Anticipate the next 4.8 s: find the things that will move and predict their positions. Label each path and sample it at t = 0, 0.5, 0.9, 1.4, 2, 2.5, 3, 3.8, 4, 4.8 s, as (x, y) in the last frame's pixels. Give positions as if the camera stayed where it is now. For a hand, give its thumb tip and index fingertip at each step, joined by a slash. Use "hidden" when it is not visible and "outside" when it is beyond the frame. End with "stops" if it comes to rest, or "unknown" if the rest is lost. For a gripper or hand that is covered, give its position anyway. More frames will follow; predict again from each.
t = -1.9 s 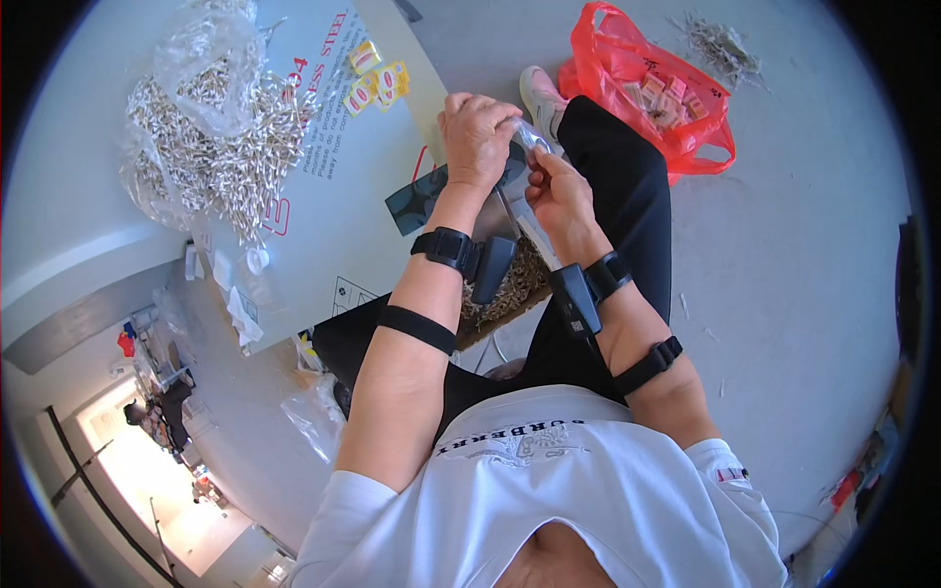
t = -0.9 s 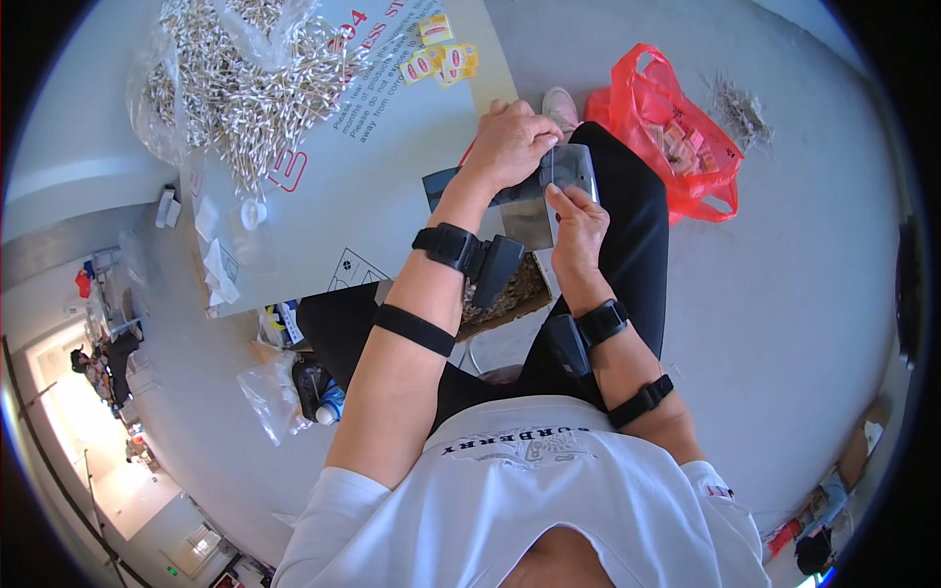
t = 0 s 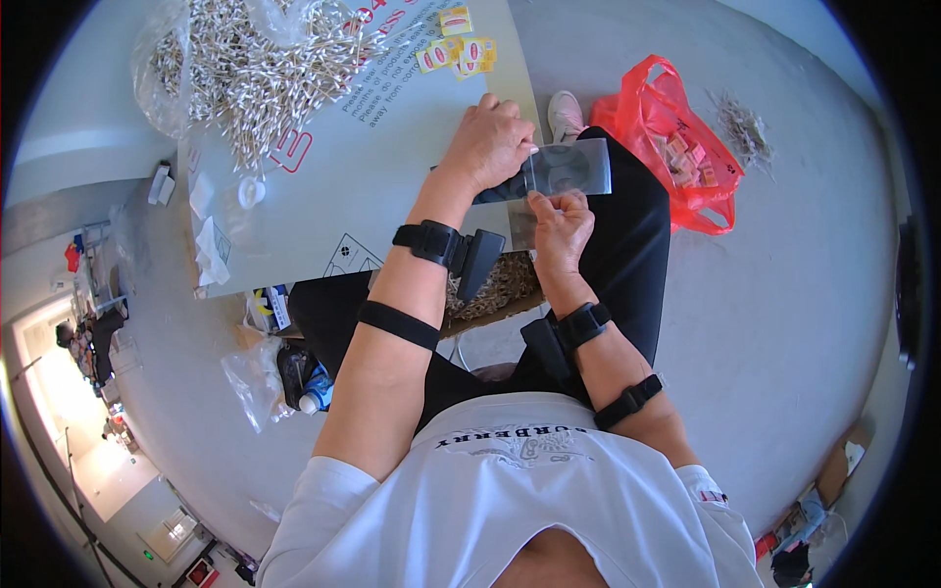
small clear plastic bag: (569, 168) (543, 172) (515, 161) stops
bunch of cotton swabs: hidden hidden hidden (301, 97) (358, 130) (362, 139) (364, 136) (412, 161) (410, 163) (400, 181)
left hand: (528, 150)/(522, 147) (500, 158)/(496, 141) (328, 131)/(307, 113) (335, 101)/(322, 94) (361, 158)/(342, 129) (357, 171)/(341, 146) (345, 169)/(340, 161) (396, 126)/(364, 98) (366, 133)/(348, 107) (384, 199)/(384, 187)
right hand: (530, 197)/(538, 209) (553, 220)/(563, 231) (468, 208)/(483, 214) (433, 194)/(448, 192) (442, 161)/(439, 144) (424, 181)/(414, 132) (405, 113)/(402, 105) (433, 105)/(418, 92) (445, 146)/(440, 124) (454, 182)/(447, 178)

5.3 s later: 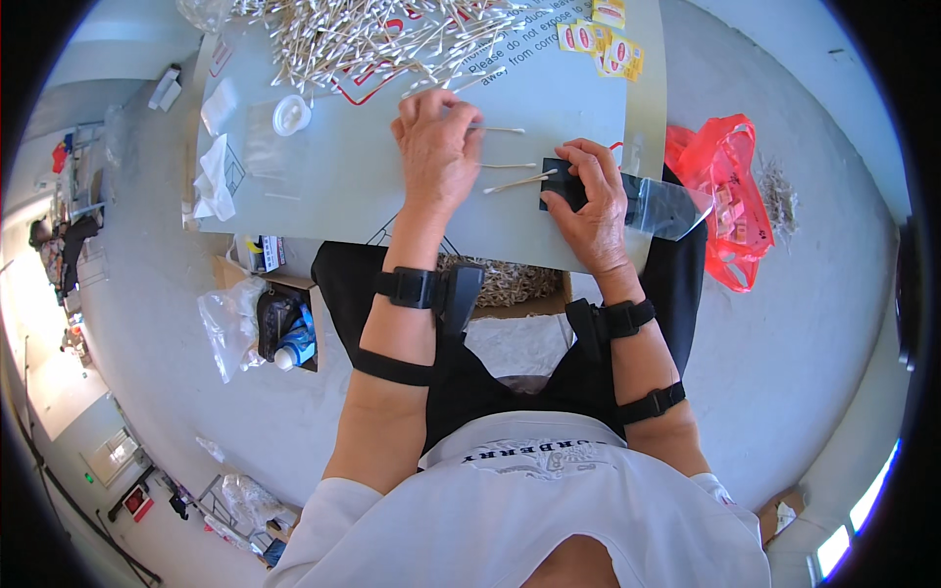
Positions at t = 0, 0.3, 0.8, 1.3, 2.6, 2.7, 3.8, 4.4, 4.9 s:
left hand: (470, 135)/(478, 118) (487, 164)/(492, 154) (476, 231)/(480, 219) (426, 146)/(430, 137) (474, 104)/(471, 91) (478, 111)/(476, 99) (476, 123)/(478, 118) (458, 105)/(459, 102) (455, 112)/(457, 104)
right hand: (552, 198)/(561, 155) (552, 193)/(557, 164) (545, 186)/(552, 173) (530, 134)/(530, 122) (528, 176)/(543, 148) (529, 177)/(544, 147) (554, 132)/(562, 111) (565, 110)/(571, 112) (564, 114)/(568, 114)

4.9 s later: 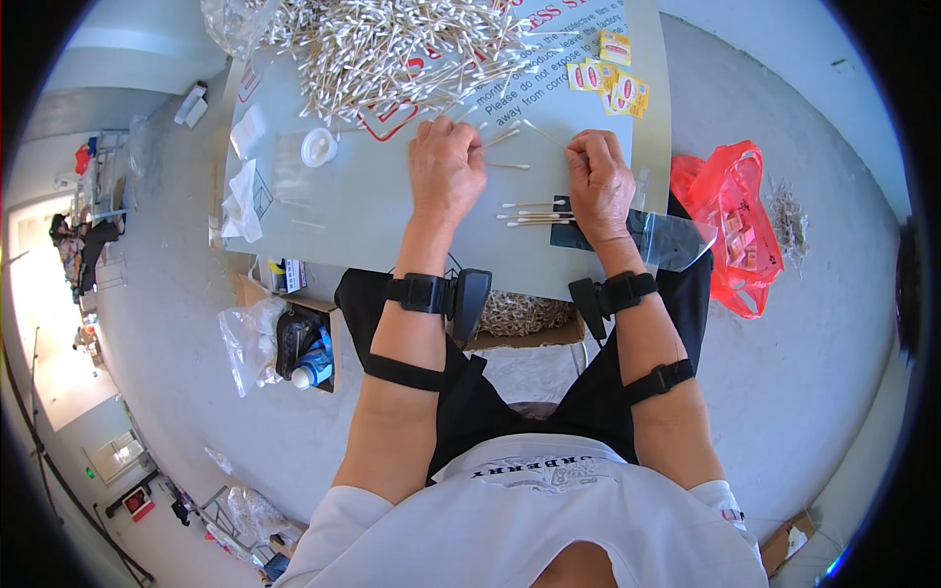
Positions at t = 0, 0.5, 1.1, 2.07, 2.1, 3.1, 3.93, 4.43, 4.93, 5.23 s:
left hand: (471, 150)/(473, 142) (472, 162)/(476, 158) (480, 159)/(481, 155) (481, 166)/(479, 149) (481, 166)/(480, 149) (525, 251)/(522, 215) (531, 241)/(524, 207) (477, 170)/(476, 152) (480, 162)/(481, 160) (480, 158)/(485, 152)
right hand: (573, 151)/(577, 151) (550, 177)/(553, 169) stops

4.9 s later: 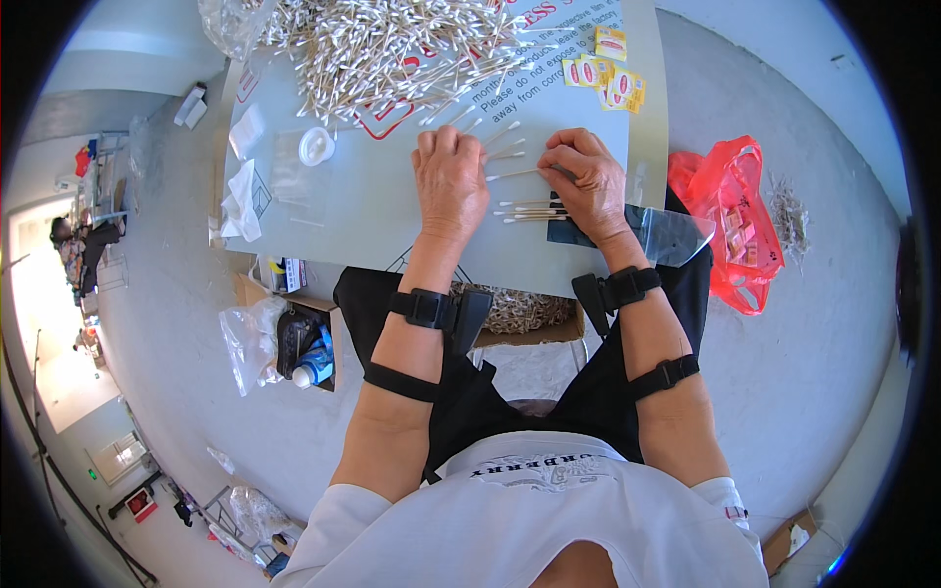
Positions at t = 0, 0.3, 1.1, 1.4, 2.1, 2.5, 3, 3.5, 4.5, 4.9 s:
bunch of cotton swabs: (531, 210) (531, 210) (531, 210) (539, 200) (526, 198) (526, 198) (540, 169) (536, 195) (551, 201) (557, 201)
left hand: (478, 159)/(479, 157) (478, 155)/(484, 149) (500, 151)/(497, 144) (517, 174)/(518, 165) (446, 134)/(435, 123) (482, 152)/(480, 147) (554, 188)/(515, 127) (503, 168)/(471, 130) (500, 158)/(508, 124) (557, 226)/(533, 162)
right hand: (547, 170)/(548, 164) (547, 171)/(549, 165) (544, 173)/(548, 152) (553, 167)/(556, 151) (558, 164)/(560, 154) (563, 161)/(562, 152) (583, 142)/(574, 130) (597, 169)/(588, 140) (611, 174)/(596, 146) (577, 194)/(580, 189)

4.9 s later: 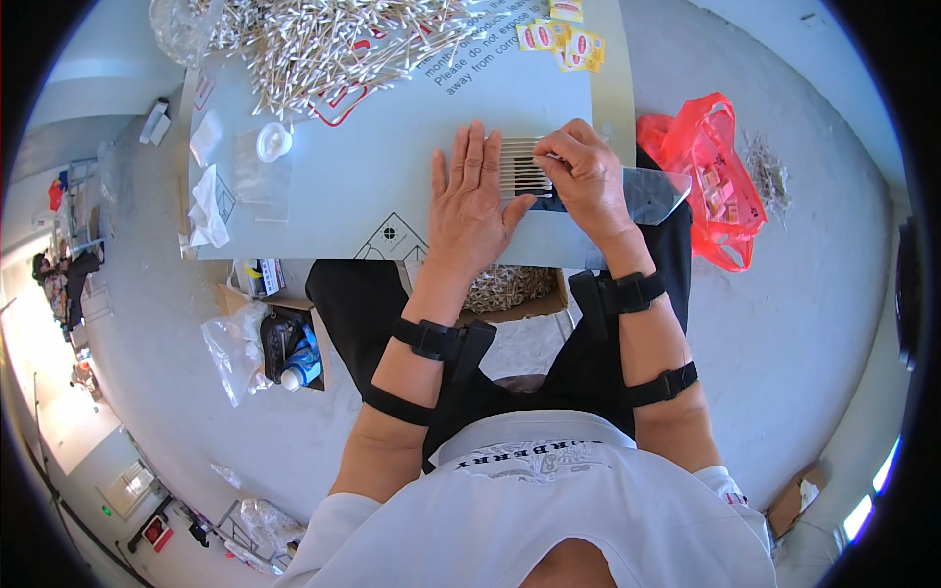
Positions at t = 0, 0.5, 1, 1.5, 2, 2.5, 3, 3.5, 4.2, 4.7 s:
bunch of cotton swabs: (522, 168) (520, 164) (517, 172) (517, 172) (517, 172) (517, 172) (522, 173) (562, 179) (571, 182) (585, 180)
left hand: (525, 194)/(494, 131) (525, 197)/(493, 134) (459, 72)/(441, 59) (456, 80)/(446, 72) (465, 83)/(463, 81) (467, 112)/(464, 90) (476, 132)/(478, 106) (514, 138)/(520, 110) (576, 221)/(564, 152) (598, 220)/(575, 152)
right hand: (543, 159)/(545, 154) (539, 152)/(544, 148) (554, 145)/(551, 146) (542, 259)/(539, 256) (527, 292)/(529, 290) (576, 106)/(572, 83) (557, 143)/(551, 121) (613, 150)/(605, 123) (602, 200)/(616, 172) (616, 185)/(622, 189)

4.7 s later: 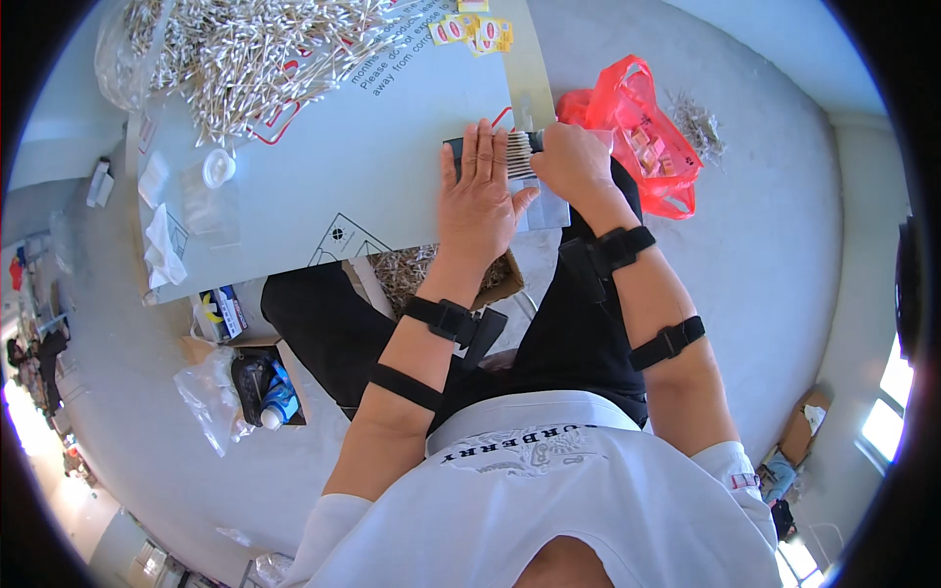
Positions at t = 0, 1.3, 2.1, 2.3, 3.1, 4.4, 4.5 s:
bunch of cotton swabs: (515, 154) (520, 154) (520, 151) (519, 155) (523, 153) (536, 154) (534, 155)
left hand: (534, 188)/(500, 129) (513, 184)/(520, 145) (513, 180)/(517, 163) (529, 178)/(507, 123) (504, 180)/(508, 170) (523, 137)/(504, 103) (526, 130)/(506, 94)
right hand: (545, 153)/(552, 157) (536, 160)/(542, 159) (533, 158)/(541, 159) (535, 160)/(540, 160) (579, 174)/(574, 188) (556, 156)/(557, 172) (566, 152)/(561, 168)

